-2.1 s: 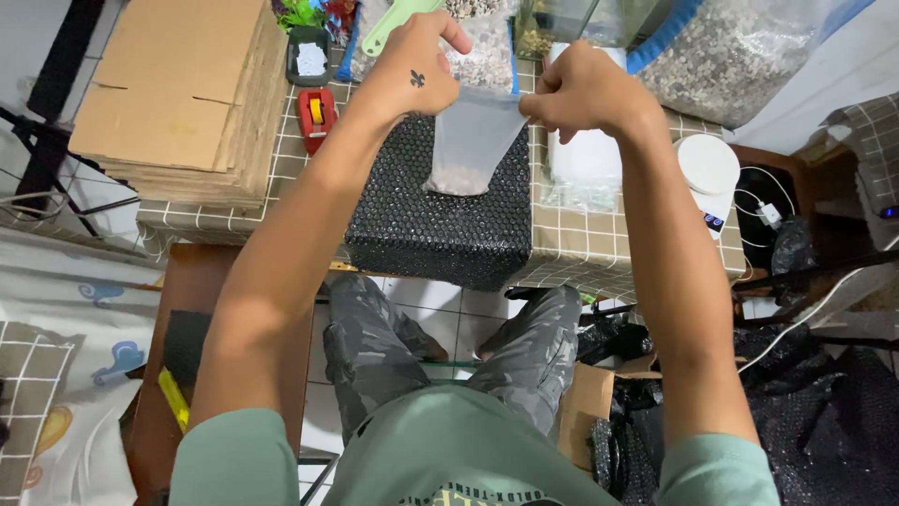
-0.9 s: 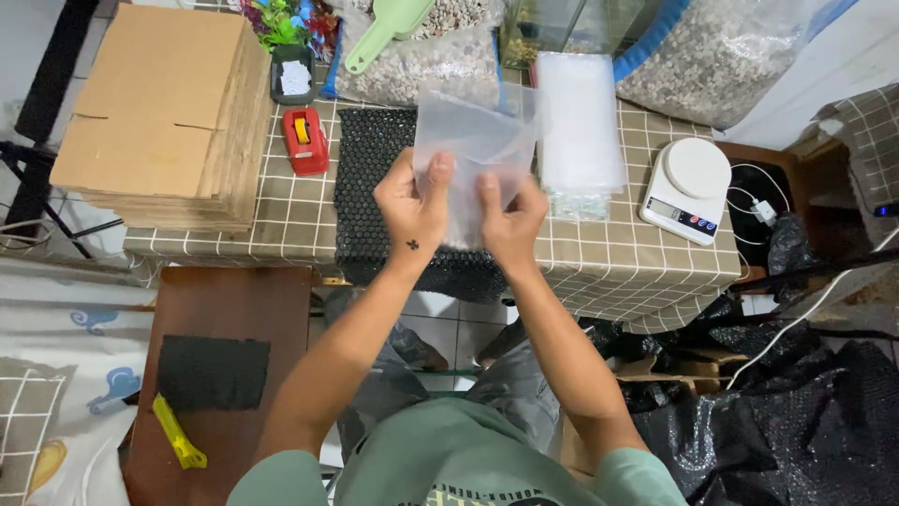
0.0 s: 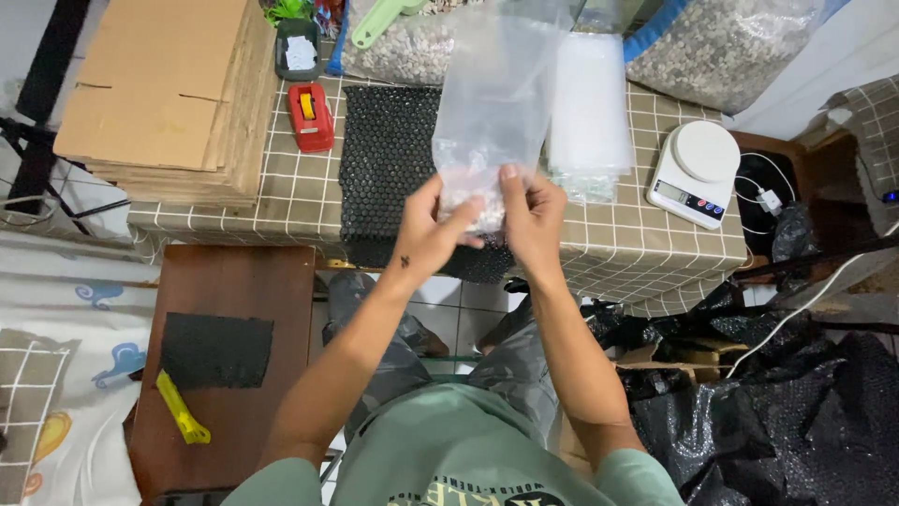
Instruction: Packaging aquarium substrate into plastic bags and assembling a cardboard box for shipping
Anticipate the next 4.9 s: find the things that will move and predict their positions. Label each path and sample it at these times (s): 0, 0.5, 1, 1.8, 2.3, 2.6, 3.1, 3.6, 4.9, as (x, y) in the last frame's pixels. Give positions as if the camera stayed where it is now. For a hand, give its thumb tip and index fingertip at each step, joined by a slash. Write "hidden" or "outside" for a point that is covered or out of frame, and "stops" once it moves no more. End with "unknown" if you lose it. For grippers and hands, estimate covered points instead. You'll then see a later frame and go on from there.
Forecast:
clear plastic bag of substrate: (486, 148) (482, 222) (481, 212) (482, 163) (451, 149) (453, 154) (448, 151) (458, 147) hidden
left hand: (475, 193)/(470, 174) (417, 174)/(427, 188) (455, 199)/(454, 143) (471, 159)/(472, 128) (445, 145)/(425, 136) (439, 148)/(430, 113) (440, 160)/(451, 131) (448, 172)/(458, 155) unknown
right hand: (514, 166)/(506, 196) (513, 182)/(498, 203) (501, 206)/(512, 170) (515, 157)/(508, 118) (471, 140)/(476, 113) (464, 136)/(468, 108) (445, 163)/(456, 128) (462, 180)/(460, 171) (659, 366)/(671, 361)

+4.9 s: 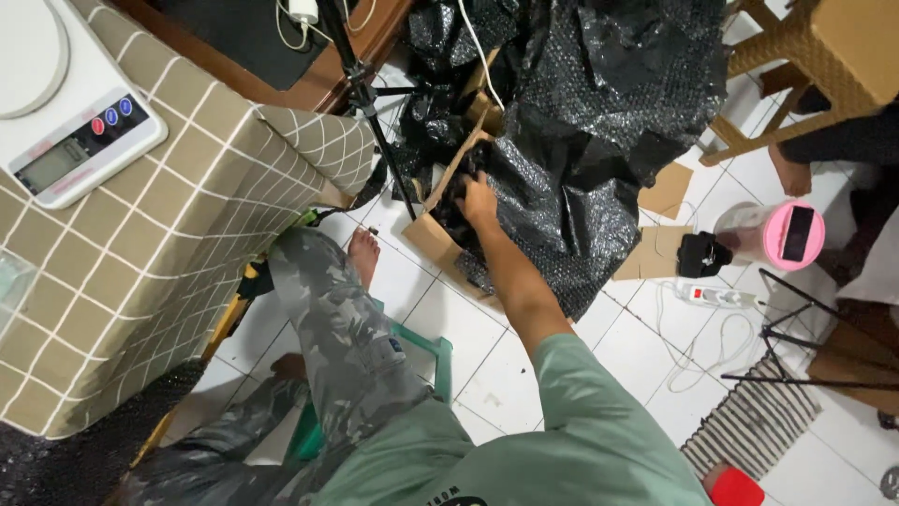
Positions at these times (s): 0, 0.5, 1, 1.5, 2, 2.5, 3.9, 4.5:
clear plastic bag of substrate: hidden hidden outside (53, 450) outside outside outside outside
black plastic bag: (457, 197) (543, 155) (360, 158) (66, 443) outside outside outside outside
right hand: (461, 199)/(464, 183) (561, 166)/(550, 167) (413, 186)/(423, 184) (8, 491)/(29, 480) outside outside outside outside

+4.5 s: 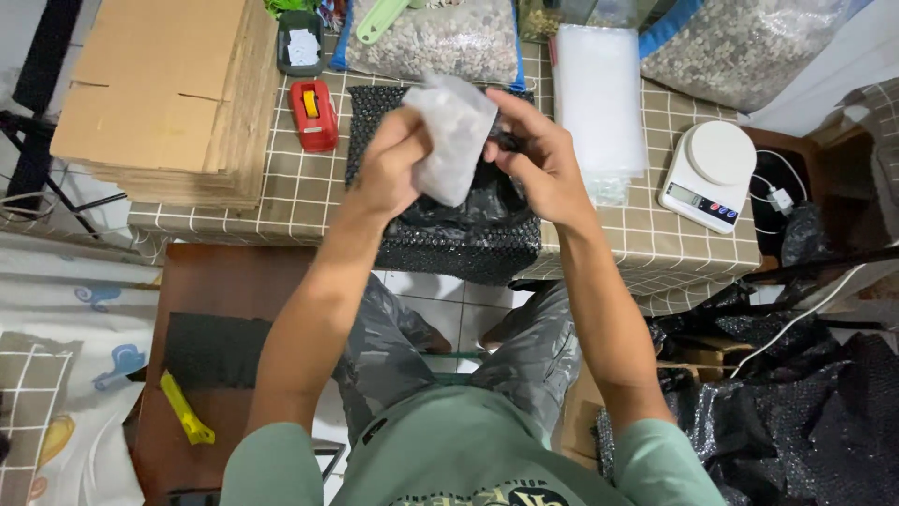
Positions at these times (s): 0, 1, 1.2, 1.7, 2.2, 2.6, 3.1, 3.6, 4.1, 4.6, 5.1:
black plastic bag: (480, 190) (515, 142) (492, 116) (509, 128) (452, 149) (492, 123) (477, 170) (472, 136) (518, 149) (504, 164) (473, 177)
left hand: (442, 136)/(467, 120) (494, 132)/(502, 138) (483, 130)/(484, 141) (450, 154)/(433, 144) (451, 67)/(482, 75) (485, 119)/(454, 14) (470, 144)/(489, 140) (447, 131)/(459, 114) (518, 202)/(505, 106) (460, 150)/(491, 158) (466, 182)/(482, 169)
right hand: (500, 159)/(487, 98) (409, 228)/(373, 215) (456, 200)/(441, 181) (591, 31)/(606, 11) (528, 84)/(500, 0) (527, 38)/outside (544, 71)/(533, 49) (501, 181)/(511, 147) (540, 118)/(516, 128) (536, 148)/(515, 153) (503, 150)/(490, 153)

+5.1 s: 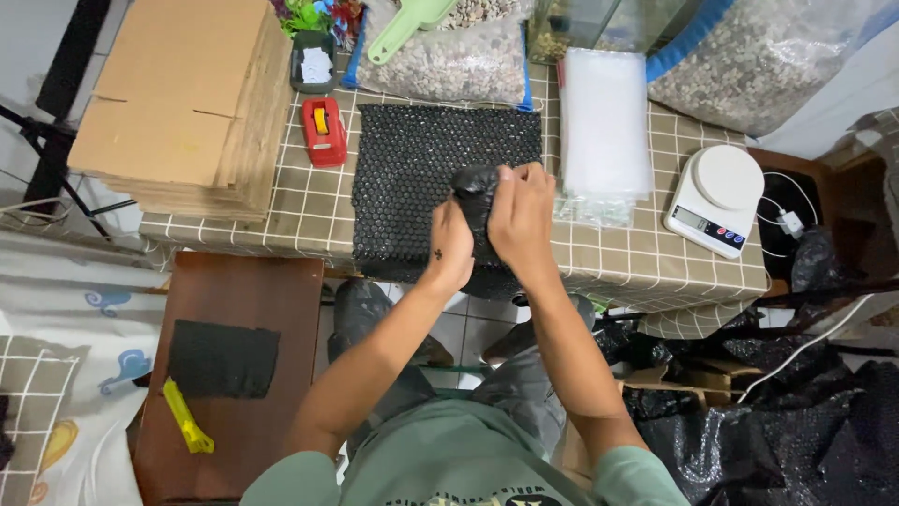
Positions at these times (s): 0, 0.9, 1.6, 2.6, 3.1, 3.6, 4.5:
black plastic bag: (476, 200) (474, 118) (444, 118) stops
brown cardboard box: (169, 93) (169, 93) (164, 114) (441, 151) (457, 173) stops
left hand: (470, 204)/(486, 191) (470, 97)/(454, 115) (274, 112)/(225, 85) (267, 79)/(260, 136) (387, 153)/(383, 107) (423, 186)/(423, 137) (401, 168)/(396, 167)
right hand: (507, 176)/(494, 177) (454, 179)/(470, 131) (444, 184)/(455, 151) (521, 227)/(555, 167) (584, 189)/(532, 135) (505, 132)/(505, 104) (528, 163)/(541, 83)

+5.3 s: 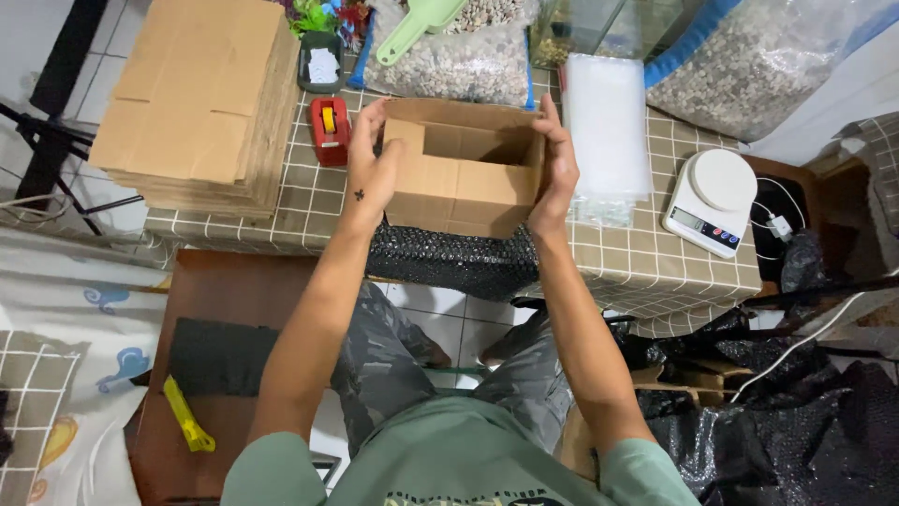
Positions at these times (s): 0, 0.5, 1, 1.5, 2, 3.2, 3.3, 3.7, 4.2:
left hand: (402, 141)/(390, 101) (417, 121)/(404, 112) (394, 99)/(425, 120) (410, 143)/(407, 94) (400, 149)/(403, 102) (427, 132)/(420, 125) (414, 130)/(417, 121) (393, 104)/(404, 118) (392, 126)/(381, 81)
right hand: (563, 164)/(542, 114) (549, 176)/(557, 131) (519, 175)/(518, 151) (527, 154)/(504, 158) (503, 171)/(507, 148) (495, 182)/(513, 126) (489, 185)/(506, 132) (478, 190)/(494, 147) (495, 157)/(507, 116)

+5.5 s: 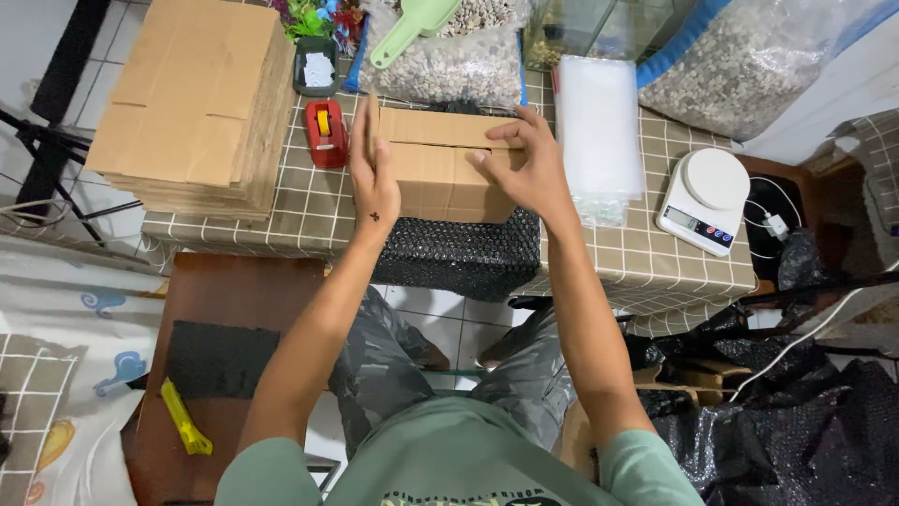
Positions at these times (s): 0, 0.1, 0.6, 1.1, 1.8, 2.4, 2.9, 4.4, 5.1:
left hand: (378, 138)/(364, 99) (388, 145)/(380, 101) (395, 156)/(411, 130) (400, 148)/(407, 102) (401, 149)/(407, 103) (385, 131)/(353, 73) (327, 128)/(333, 150) (409, 132)/(431, 70) (401, 127)/(424, 78)
right hand: (476, 156)/(491, 137) (479, 157)/(491, 137) (482, 162)/(493, 132) (529, 132)/(525, 107) (523, 136)/(511, 104) (417, 187)/(410, 127) (420, 187)/(414, 134) (445, 145)/(424, 135) (439, 129)/(433, 141)

